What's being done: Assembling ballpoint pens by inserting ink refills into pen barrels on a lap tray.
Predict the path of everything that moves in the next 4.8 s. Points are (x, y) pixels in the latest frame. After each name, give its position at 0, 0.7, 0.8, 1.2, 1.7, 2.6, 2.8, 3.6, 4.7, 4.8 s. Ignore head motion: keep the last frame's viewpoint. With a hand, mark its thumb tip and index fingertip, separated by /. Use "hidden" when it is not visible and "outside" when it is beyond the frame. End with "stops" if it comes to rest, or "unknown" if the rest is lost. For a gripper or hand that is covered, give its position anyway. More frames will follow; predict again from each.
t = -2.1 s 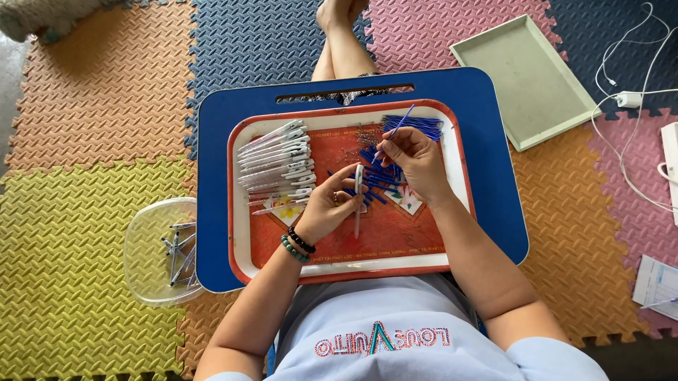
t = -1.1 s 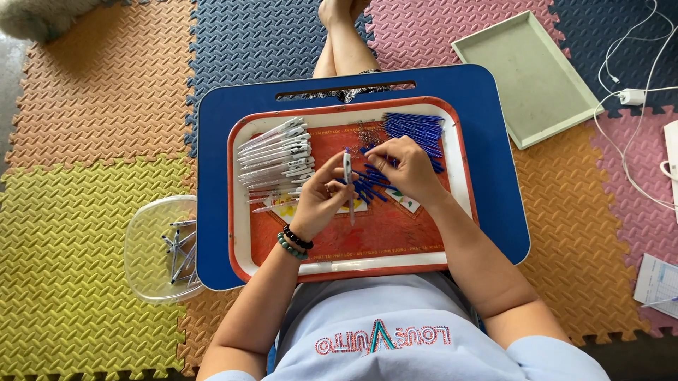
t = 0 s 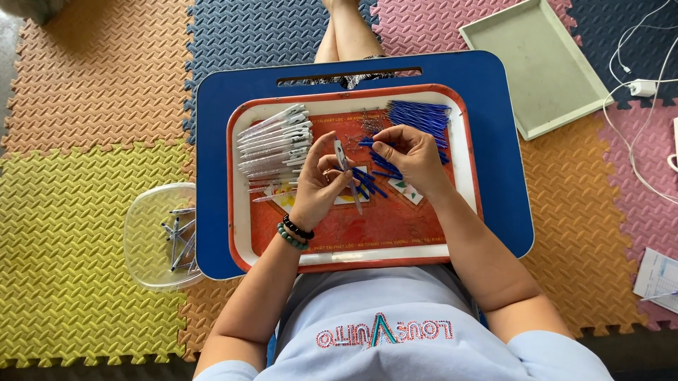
white pen barrel: (347, 176) (360, 188) (361, 190) (365, 194) (364, 192) (363, 191) (363, 191) (360, 190) (291, 159) (207, 155)
left hand: (348, 171)/(330, 132) (361, 185)/(356, 144) (362, 189)/(359, 148) (365, 195)/(366, 153) (366, 194)/(368, 164) (365, 192)/(367, 166) (365, 191)/(366, 166) (362, 187)/(363, 164) (295, 159)/(289, 138) (223, 163)/(207, 142)
right hand: (374, 145)/(377, 140) (375, 146)/(379, 143) (376, 145)/(381, 140) (377, 142)/(380, 127) (382, 137)/(384, 132) (380, 143)/(379, 141) (382, 139)/(379, 144) (372, 149)/(373, 153) (408, 121)/(413, 122) (399, 125)/(401, 125)

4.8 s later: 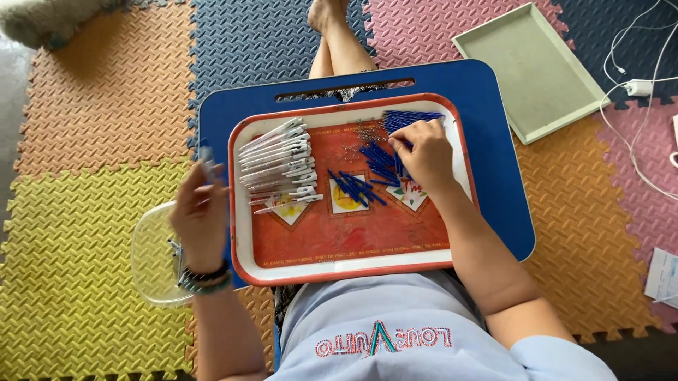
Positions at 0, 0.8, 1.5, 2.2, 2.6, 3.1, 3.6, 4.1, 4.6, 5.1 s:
white pen barrel: (288, 204) (298, 207) (363, 183) (362, 178) (359, 178) (353, 180) (357, 188) (360, 198) stops
blue ink refill: hidden hidden hidden hidden hidden hidden (389, 150) (388, 139) (376, 144) hidden
left hand: (222, 183)/(207, 163) (300, 211)/(298, 200) (359, 185)/(361, 167) (362, 188)/(363, 169) (360, 185)/(359, 161) (358, 183)/(351, 161) (360, 188)/(349, 152) (364, 189)/(360, 161) stops
right hand: (392, 138)/(393, 138) (388, 145)/(389, 142) (379, 142)/(376, 142) (377, 149)/(374, 149) (386, 140)/(381, 135) (405, 141)/(410, 140) (390, 151)/(379, 148) (383, 146)/(381, 143) (371, 156)/(378, 123) (368, 161)/(366, 160)

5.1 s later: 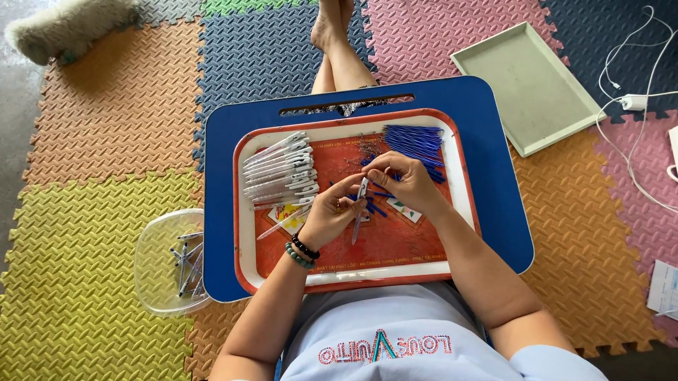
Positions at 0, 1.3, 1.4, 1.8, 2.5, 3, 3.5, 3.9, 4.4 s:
white pen barrel: (359, 208) (351, 207) (352, 205) (356, 207) (360, 211) (360, 211) (359, 207) (367, 198) (366, 197)
blue pen plunger: hidden hidden hidden (369, 167) (374, 161) (371, 163) (370, 160) (384, 154) (380, 157)
left hand: (364, 202)/(361, 173) (352, 192)/(351, 171) (351, 193)/(349, 169) (357, 196)/(349, 164) (362, 204)/(357, 173) (364, 205)/(361, 181) (361, 199)/(359, 182) (367, 206)/(368, 186) (365, 204)/(368, 185)
right hand: (369, 172)/(367, 171) (392, 176)/(396, 170) (385, 170)/(385, 165) (365, 171)/(358, 164) (367, 167)/(369, 145) (364, 171)/(371, 139) (364, 169)/(370, 137) (386, 145)/(387, 134) (382, 149)/(382, 143)

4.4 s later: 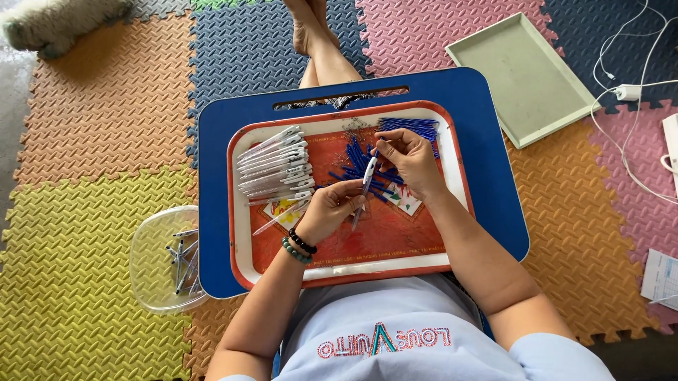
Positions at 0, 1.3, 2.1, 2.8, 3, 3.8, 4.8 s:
white pen barrel: (363, 190) (356, 183) (176, 219) hidden hidden hidden hidden
white pen barrel: (279, 217) (279, 217) (279, 217) (287, 213) (306, 212) (360, 199) (358, 200)
left hand: (362, 198)/(365, 179) (351, 189)/(353, 173) (180, 226)/(174, 215) (294, 216)/(292, 205) (312, 210)/(313, 197) (358, 198)/(354, 162) (358, 199)/(356, 164)
right hand: (379, 142)/(378, 137) (377, 143)/(369, 143) (342, 168)/(342, 164) (350, 161)/(346, 158) (357, 151)/(352, 145) (360, 159)/(365, 152) (362, 163)/(361, 164)

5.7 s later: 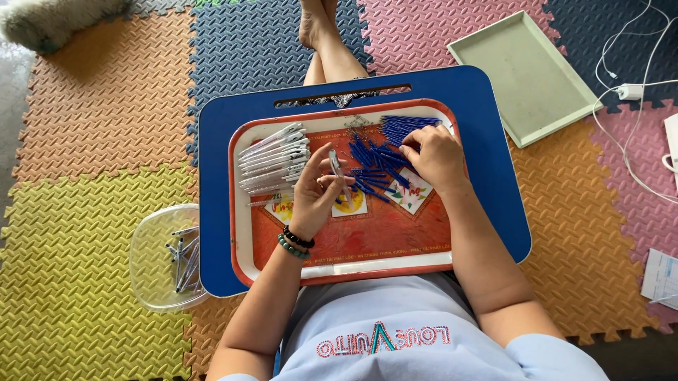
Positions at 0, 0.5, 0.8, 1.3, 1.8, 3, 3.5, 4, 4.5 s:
white pen barrel: (341, 180) (328, 169) (331, 173) (353, 196) (352, 208) (348, 198) (349, 197) (354, 202) (357, 204)
left hand: (340, 177)/(327, 143) (324, 168)/(299, 138) (330, 170)/(308, 139) (354, 192)/(349, 152) (355, 204)/(360, 169) (346, 193)/(341, 151) (348, 193)/(348, 154) (353, 200)/(356, 164) (356, 204)/(361, 170)
right hand: (405, 147)/(405, 145) (398, 145)/(399, 143) (397, 144)/(400, 142) (372, 149)/(371, 148) (364, 163)/(362, 159) (379, 159)/(382, 154) (369, 156)/(367, 156) (371, 157)/(375, 143) (375, 153)/(372, 145)

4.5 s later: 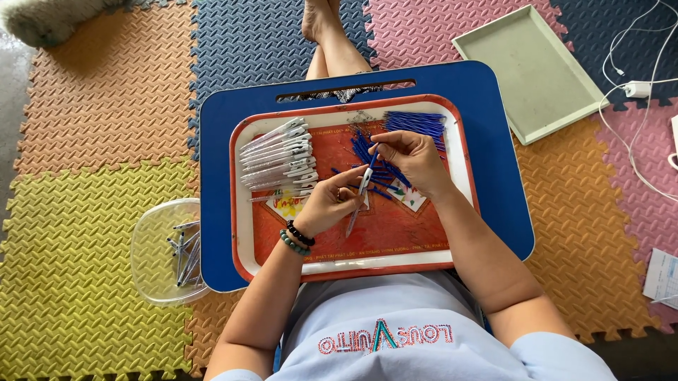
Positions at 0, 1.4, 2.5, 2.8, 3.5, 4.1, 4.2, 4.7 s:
white pen barrel: (359, 200) (359, 183) (291, 159) (182, 209) hidden hidden hidden hidden
white pen barrel: (278, 197) (278, 197) (278, 197) (278, 197) (296, 198) (301, 204) (320, 197) (380, 193)
left hand: (358, 200)/(363, 166) (357, 184)/(360, 172) (295, 165)/(291, 149) (188, 222)/(181, 209) (306, 205)/(308, 195) (313, 203)/(313, 194) (325, 196)/(328, 181) (372, 177)/(370, 161)
right hand: (377, 148)/(374, 140) (378, 144)/(376, 146) (362, 167)/(364, 165) (358, 167)/(361, 168) (362, 169)/(367, 168) (368, 162)/(362, 158) (368, 159)/(364, 154) (371, 155)/(374, 148)

